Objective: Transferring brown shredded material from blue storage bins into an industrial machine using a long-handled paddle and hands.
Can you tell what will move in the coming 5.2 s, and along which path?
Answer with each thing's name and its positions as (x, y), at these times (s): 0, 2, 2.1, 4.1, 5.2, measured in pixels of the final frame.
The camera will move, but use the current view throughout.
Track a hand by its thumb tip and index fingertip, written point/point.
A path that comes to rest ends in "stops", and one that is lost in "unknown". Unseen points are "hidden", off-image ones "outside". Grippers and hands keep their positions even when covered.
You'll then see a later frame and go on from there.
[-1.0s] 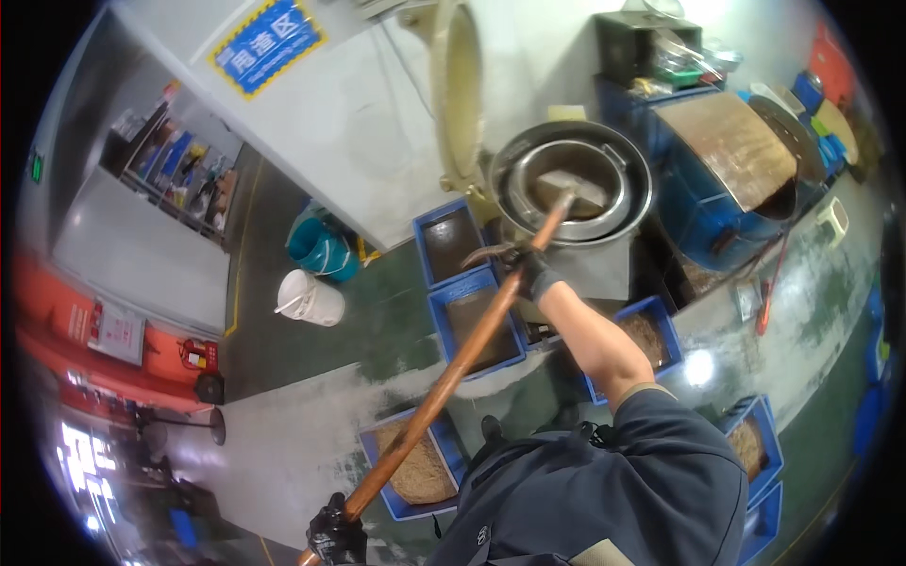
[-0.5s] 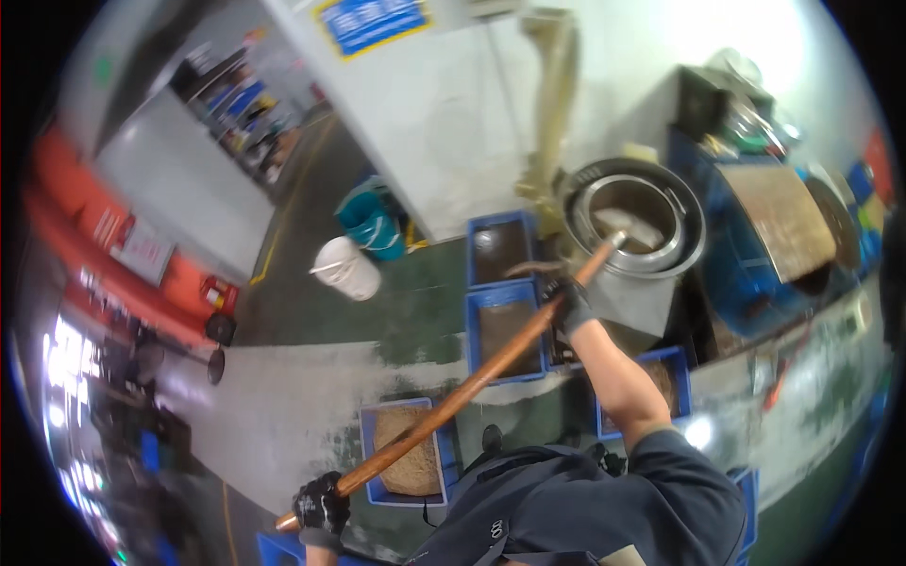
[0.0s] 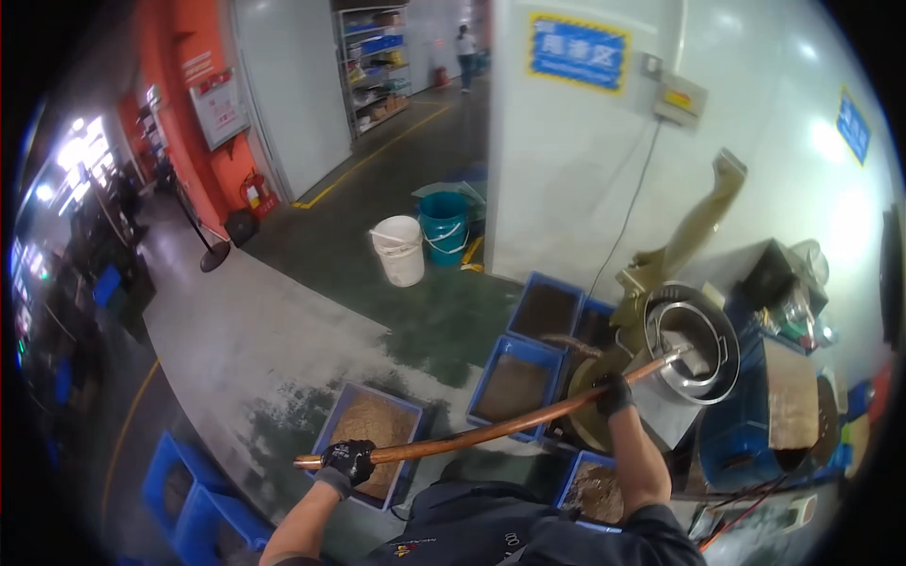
long wooden-handled shovel: (524, 422) (620, 447) (620, 449) (695, 498) (706, 508)
left hand: (368, 461)/(368, 455) (701, 438)/(715, 443) (700, 441)/(714, 446) (719, 482)/(724, 468) (754, 484)/(751, 481)
right hand: (600, 374)/(597, 376) (600, 471)/(597, 457) (600, 473)/(597, 457) (606, 539)/(599, 533) outside

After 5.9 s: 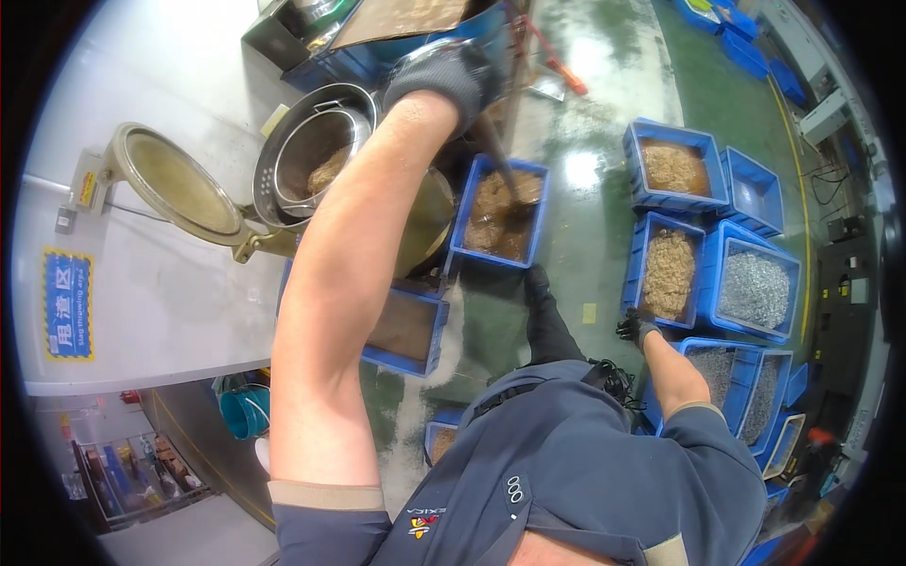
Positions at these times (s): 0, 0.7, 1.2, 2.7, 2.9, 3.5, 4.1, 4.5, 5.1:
long wooden-handled shovel: (493, 146) (479, 163) (456, 229) (500, 300) (501, 307) (504, 317) (494, 332) (489, 337) (475, 358)
left hand: (471, 73)/(468, 74) (460, 92)/(456, 93) (449, 210)/(451, 200) (469, 405)/(471, 405) (470, 417)/(472, 415) (477, 438)/(476, 438) (467, 461)/(464, 454) (469, 457)/(464, 450) (432, 509)/(427, 497)
right hand: (630, 301)/(616, 317) (623, 293)/(617, 309) (565, 269)/(556, 283) (508, 258)/(505, 262) (508, 261)/(504, 265) (506, 271)/(505, 273) (491, 285)/(491, 286) (488, 278)/(487, 280) (483, 279)/(484, 283)

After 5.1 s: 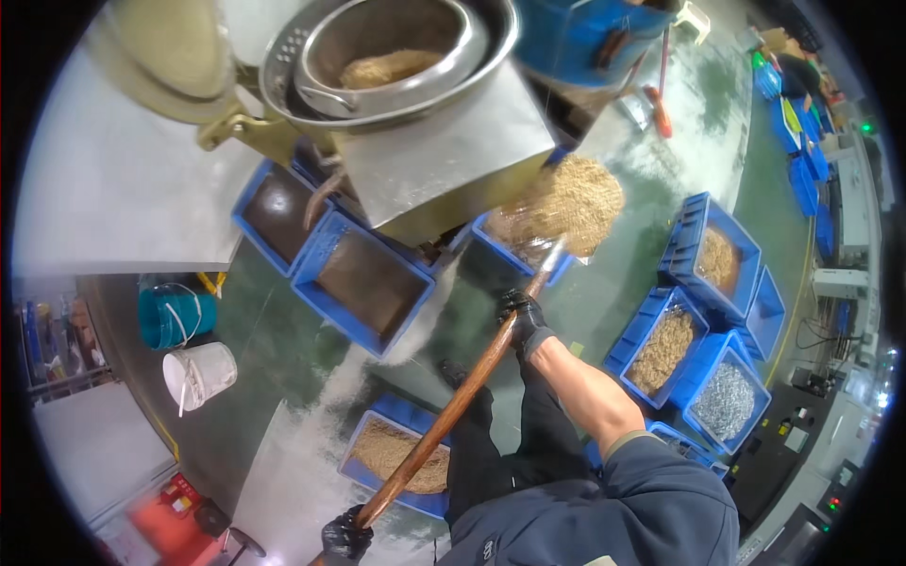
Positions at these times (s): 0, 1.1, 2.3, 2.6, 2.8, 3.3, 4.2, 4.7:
long wooden-handled shovel: (471, 382) (447, 448) (437, 437) (438, 438) (439, 445) (437, 444) (408, 320) (400, 328)
left hand: (363, 526)/(359, 511) outside outside outside outside outside (428, 563)/(434, 552) outside/(478, 557)
right hand: (514, 291)/(514, 296) (546, 254)/(524, 265) (548, 231)/(527, 236) (548, 231)/(525, 235) (549, 233)/(530, 237) (546, 229)/(538, 240) (403, 131)/(407, 138) (357, 163)/(366, 169)

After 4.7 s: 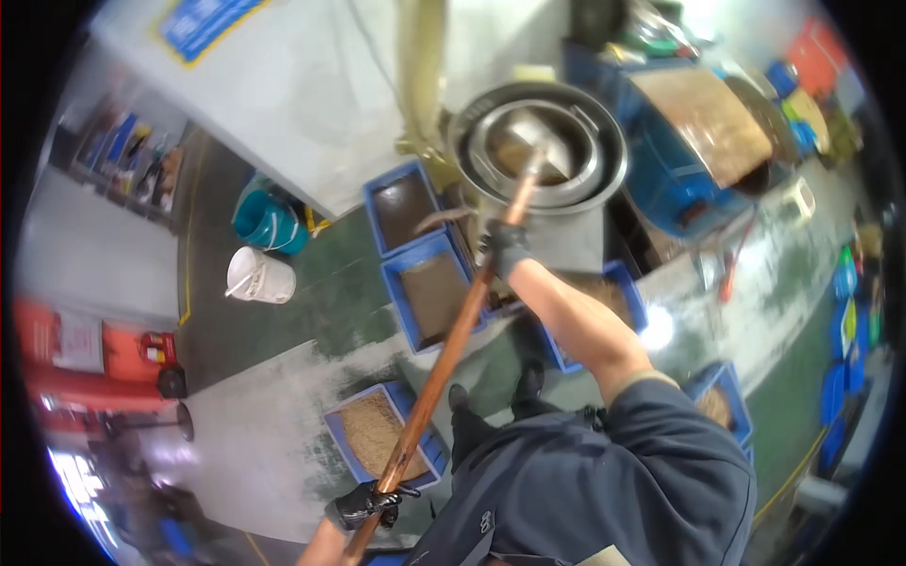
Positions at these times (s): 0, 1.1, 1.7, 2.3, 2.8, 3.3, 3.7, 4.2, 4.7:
long wooden-handled shovel: (462, 328) (467, 384) (500, 315) (469, 339) (499, 357) (578, 335) (623, 285) (683, 286) (671, 276)
left hand: (398, 500)/(407, 500) (319, 424)/(316, 415) (490, 302)/(485, 300) (410, 372)/(444, 330) (455, 397)/(459, 366) (547, 356)/(537, 338) (622, 252)/(626, 244) (725, 240)/(719, 210) (728, 213)/(711, 198)
right hand: (485, 221)/(488, 227) (534, 343)/(531, 343) (534, 305)/(521, 304) (532, 305)/(514, 308) (532, 310)/(527, 311) (584, 340)/(570, 339) (591, 454)/(573, 453) (564, 517)/(555, 509) (573, 514)/(561, 507)

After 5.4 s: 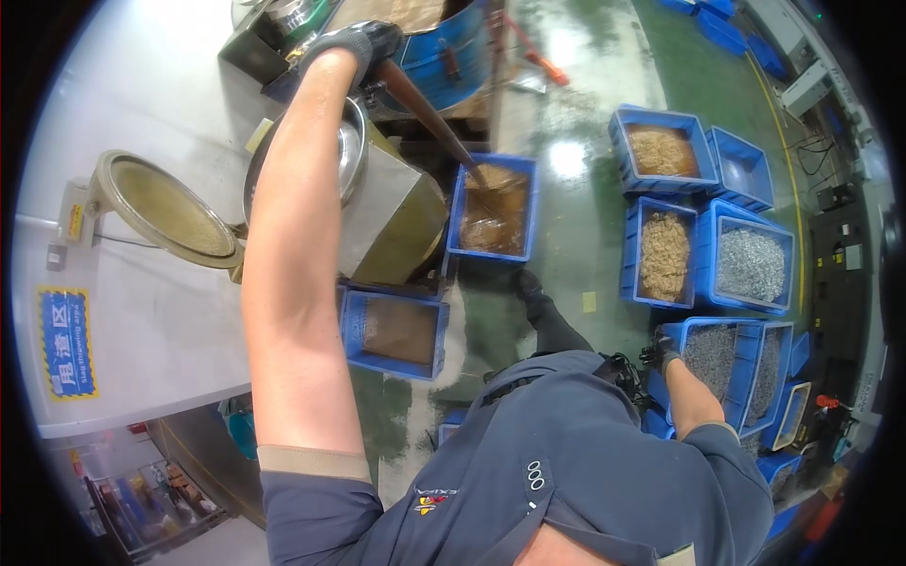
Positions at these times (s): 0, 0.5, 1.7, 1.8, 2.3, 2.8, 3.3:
long wooden-handled shovel: (429, 116) (425, 117) (431, 121) (431, 122) (423, 127) (431, 225) (485, 303)
left hand: (395, 37)/(385, 53) (399, 39)/(384, 54) (402, 46)/(384, 52) (402, 46)/(383, 52) (381, 65)/(379, 67) (367, 291)/(366, 268) (476, 441)/(474, 438)
right hand: (660, 323)/(649, 337) (656, 322)/(647, 337) (643, 341)/(644, 337) (642, 342)/(644, 337) (647, 316)/(639, 322) (534, 264)/(529, 272) (486, 252)/(485, 259)

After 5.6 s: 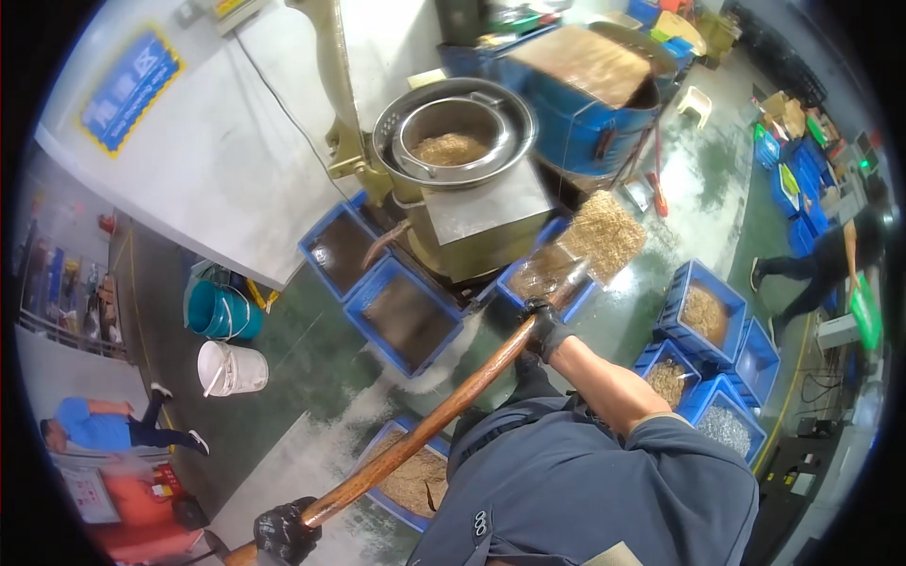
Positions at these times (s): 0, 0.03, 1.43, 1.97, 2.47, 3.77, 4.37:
long wooden-handled shovel: (456, 403) (459, 401) (441, 360) (422, 299) (419, 292) (417, 310) (472, 352)
left hand: (315, 519)/(314, 503) (314, 519)/(313, 503) (319, 524)/(312, 505) (413, 537)/(374, 517) (399, 529)/(367, 506) outside/(357, 557) (396, 521)/(386, 517)
right hand: (533, 297)/(524, 307) (535, 296)/(526, 305) (506, 229)/(508, 239) (422, 163)/(421, 173) (418, 175)/(421, 185) (416, 210)/(415, 221) (500, 271)/(483, 277)

